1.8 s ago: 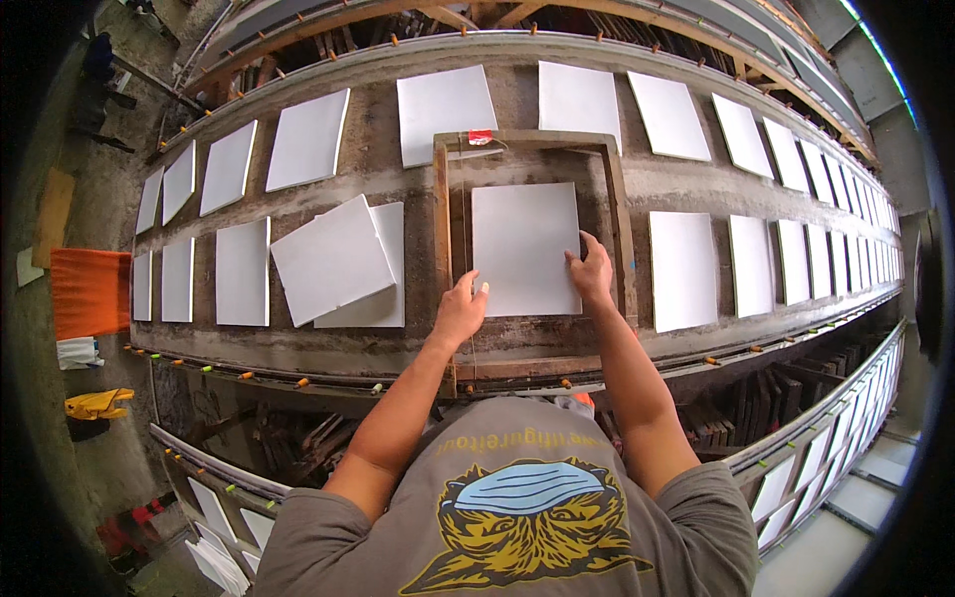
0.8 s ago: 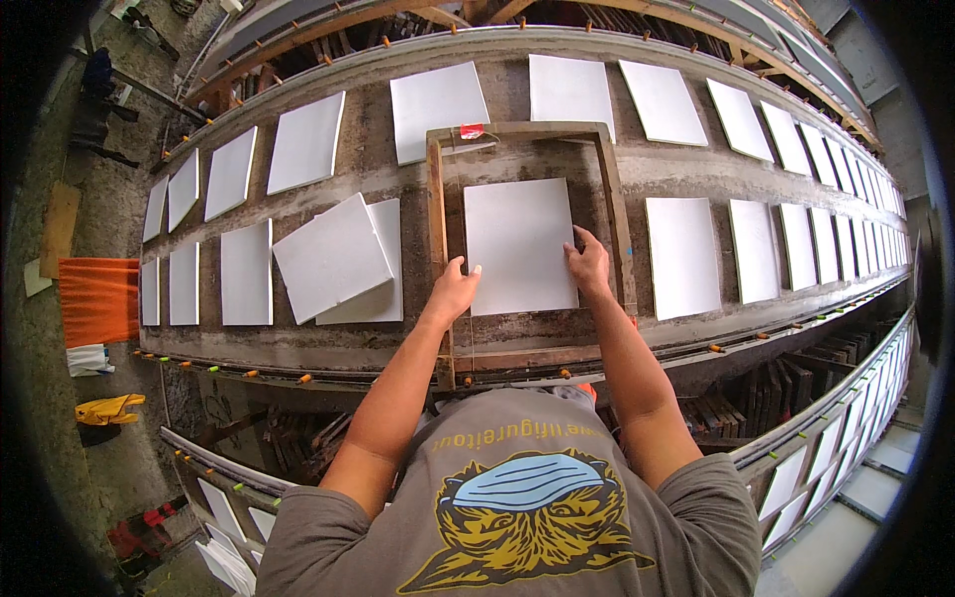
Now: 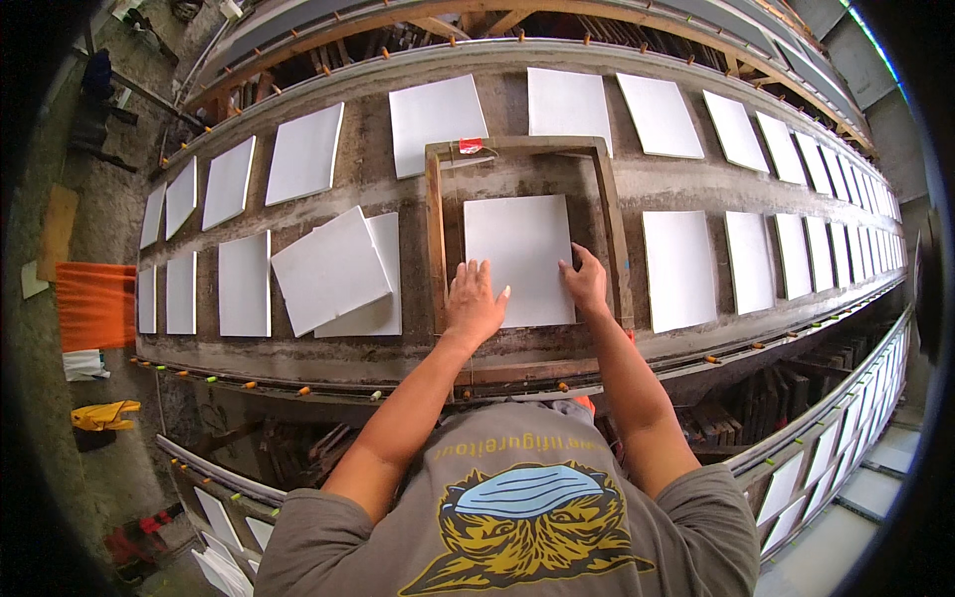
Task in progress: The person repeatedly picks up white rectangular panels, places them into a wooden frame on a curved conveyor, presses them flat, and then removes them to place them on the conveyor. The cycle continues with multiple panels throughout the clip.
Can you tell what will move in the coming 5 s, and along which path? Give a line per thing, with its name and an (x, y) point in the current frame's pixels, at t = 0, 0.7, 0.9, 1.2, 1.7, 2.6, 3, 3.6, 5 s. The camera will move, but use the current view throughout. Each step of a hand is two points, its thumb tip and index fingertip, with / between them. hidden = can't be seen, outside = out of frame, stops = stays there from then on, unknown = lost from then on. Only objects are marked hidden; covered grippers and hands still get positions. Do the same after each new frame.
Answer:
stack of white panels: (679, 270) (679, 270) (679, 270) (679, 270) (679, 270) (679, 270) (679, 270) (679, 270) (696, 256)
left hand: (506, 292)/(481, 259) (516, 303)/(492, 267) (516, 303)/(491, 268) (520, 295)/(495, 261) (523, 287)/(511, 253) (529, 284)/(498, 251) (538, 287)/(492, 251) (519, 280)/(498, 252) (647, 271)/(636, 247)
right hand: (562, 262)/(574, 243) (559, 267)/(570, 248) (560, 268)/(571, 248) (557, 270)/(573, 247) (527, 271)/(531, 238) (516, 219)/(524, 183) (489, 236)/(485, 201) (507, 222)/(516, 182) (705, 262)/(727, 265)

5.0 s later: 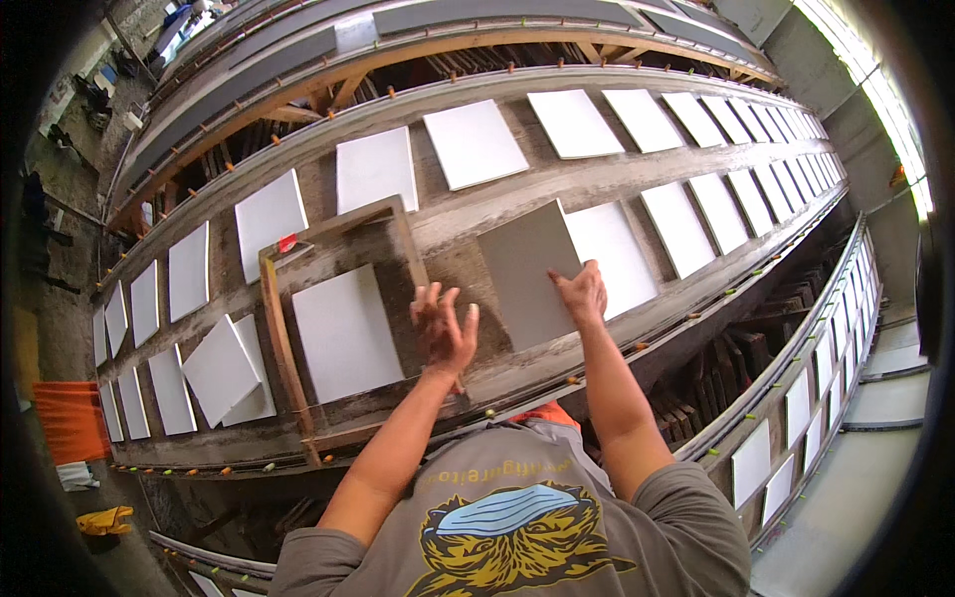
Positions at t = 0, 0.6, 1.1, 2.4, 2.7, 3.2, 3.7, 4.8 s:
stack of white panels: (534, 275) (663, 245) (679, 247) (755, 205) (748, 205) (772, 195) (772, 199) (660, 205)
white rectangular panel: (677, 228) (677, 228) (677, 228) (659, 228) (675, 226) (718, 217) (715, 226) hidden
left hand: (470, 311)/(450, 292) (604, 291)/(583, 285) (633, 283)/(621, 283) (681, 223)/(672, 224) (699, 218)/(691, 220) (737, 208)/(732, 210) (735, 214)/(728, 217) (615, 224)/(616, 220)
right hand: (553, 276)/(587, 269) (662, 250)/(687, 245) (680, 254)/(695, 261) (752, 212)/(752, 211) (749, 214)/(759, 218) (775, 202)/(782, 204) (776, 207)/(779, 212) (676, 201)/(661, 191)

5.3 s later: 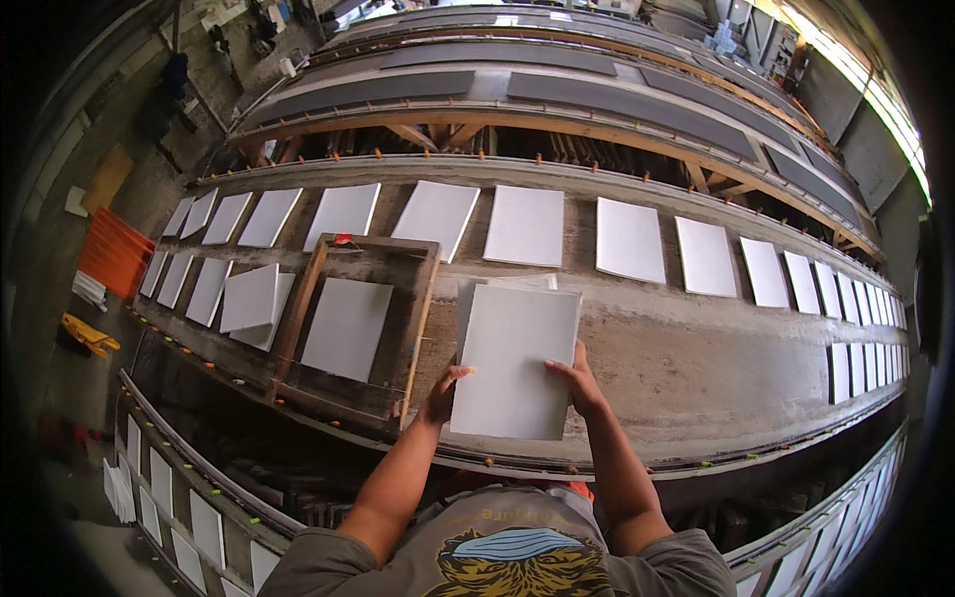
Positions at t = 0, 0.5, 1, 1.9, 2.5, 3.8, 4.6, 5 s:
wooden frame with red tag: (354, 328) (354, 328) (354, 328) (354, 328) (377, 335) (429, 332) (485, 354) (492, 357)
stack of white panels: (515, 360) (416, 335) (241, 315) (223, 305) (237, 293) stops
left hand: (466, 369)/(486, 363) (393, 359)/(400, 348) (253, 355)/(262, 348) (236, 340)/(246, 335) (245, 323)/(258, 335) (346, 336)/(355, 340) (403, 361)/(405, 368) (411, 365)/(407, 364)
right hand: (548, 360)/(559, 339) (462, 332)/(478, 312) (311, 304)/(317, 312) (359, 323)/(373, 312) (427, 363)/(455, 350) (510, 370)/(538, 344) (560, 383)/(582, 359) (563, 384)/(585, 359)

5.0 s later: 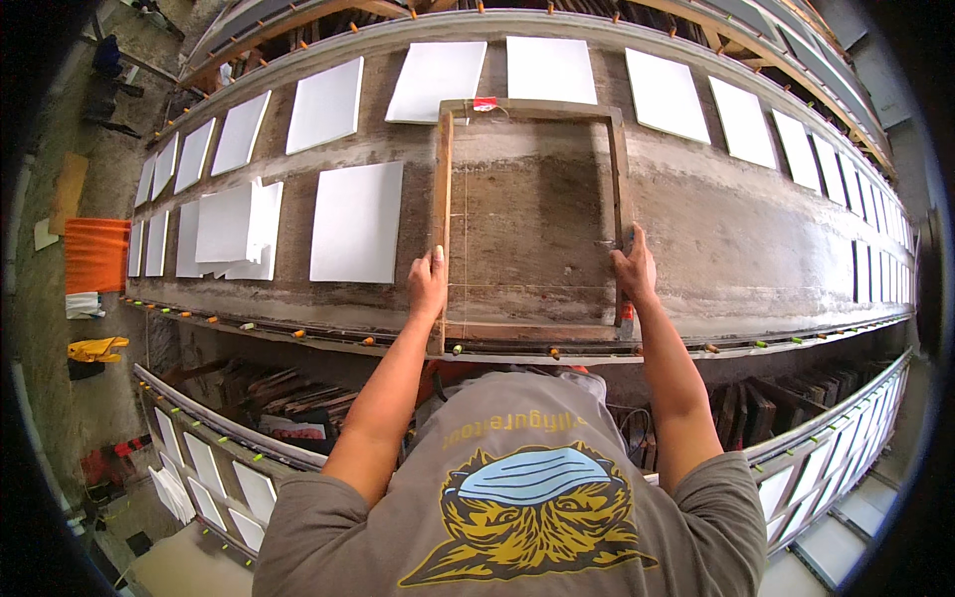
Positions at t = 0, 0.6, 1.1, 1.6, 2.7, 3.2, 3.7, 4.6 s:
white rectangular panel: hidden hidden hidden hidden (196, 256) (196, 223) (200, 169) (385, 199)
stack of white panels: (228, 225) (228, 225) (228, 225) (228, 225) (227, 227) (206, 247) (237, 240) (232, 243)
left hand: (441, 251)/(434, 251) (447, 253)/(435, 248) (454, 262)/(438, 257) (454, 260)/(437, 254) (244, 245)/(263, 246) (231, 271)/(241, 260) (255, 263)/(266, 260) (427, 197)/(431, 193)
right hand: (616, 252)/(635, 223) (616, 252)/(638, 224) (623, 255)/(643, 224) (611, 244)/(643, 217) (293, 240)/(305, 228) (285, 231)/(289, 231) (371, 167)/(375, 166) (548, 200)/(583, 177)

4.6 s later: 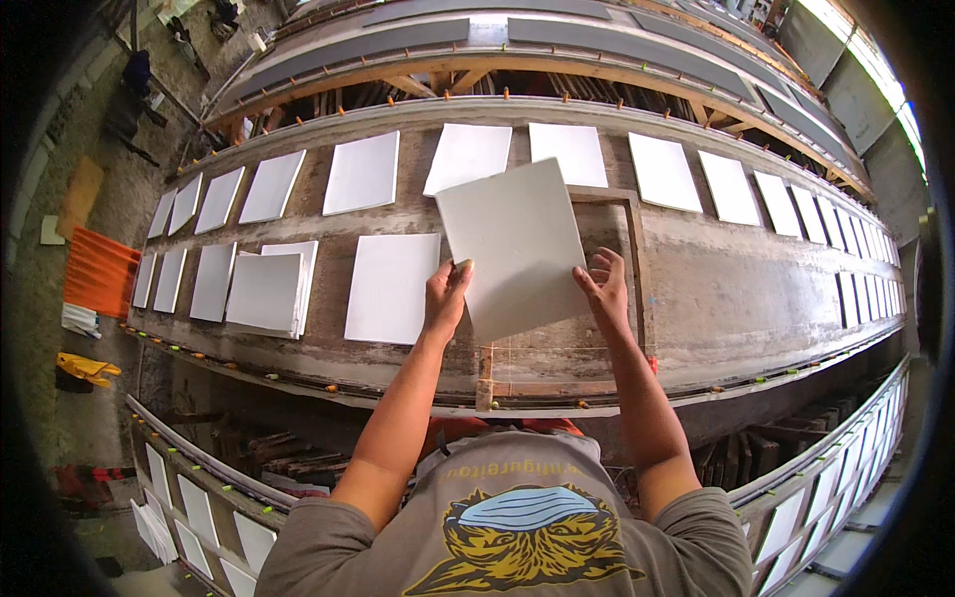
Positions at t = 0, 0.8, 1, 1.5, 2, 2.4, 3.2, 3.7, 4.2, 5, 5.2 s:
white rectangular panel: (515, 249) (556, 287) stops
left hand: (472, 266)/(473, 263) (492, 300)/(478, 277) (494, 301)/(482, 278) (509, 314)/(498, 293) (509, 317)/(497, 305) (510, 319)/(499, 306) (511, 321)/(499, 308) (531, 312)/(514, 283) (551, 305)/(544, 276) (552, 313)/(546, 282) (553, 311)/(545, 284)
right hand: (575, 270)/(602, 250) (586, 289)/(599, 271) (583, 292)/(598, 275) (585, 298)/(602, 283) (584, 300)/(600, 283) (584, 299)/(601, 284) (584, 301)/(600, 285) (580, 299)/(604, 281) (561, 302)/(574, 274) (561, 276)/(581, 247) (561, 257)/(578, 230)

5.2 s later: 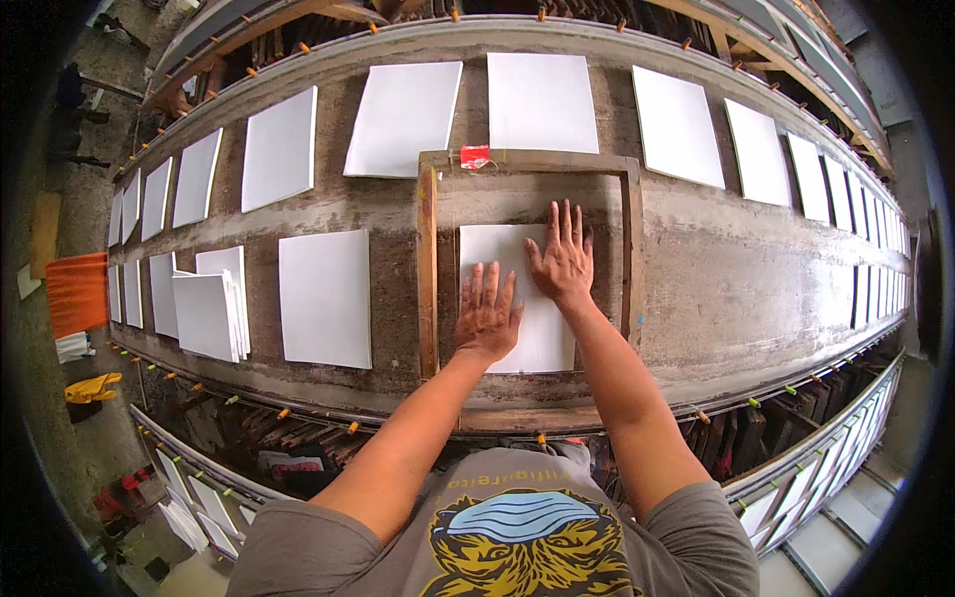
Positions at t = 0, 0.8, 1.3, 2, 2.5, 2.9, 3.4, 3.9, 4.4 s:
white rectangular panel: hidden hidden hidden hidden hidden hidden (230, 300) (294, 246) (310, 247)
left hand: (519, 308)/(510, 275) (508, 309)/(503, 299) (509, 312)/(503, 303) (516, 310)/(510, 300) (332, 327)/(322, 324) (244, 347)/(251, 347) (237, 343)/(249, 340) (242, 344)/(252, 343) (228, 329)/(245, 334)
right hand: (532, 240)/(556, 203) (512, 285)/(512, 251) (521, 301)/(540, 266) (536, 300)/(543, 274) (395, 311)/(398, 282) (253, 323)/(246, 277) (247, 301)/(256, 268) (318, 251)/(334, 241) (342, 257)/(352, 253)

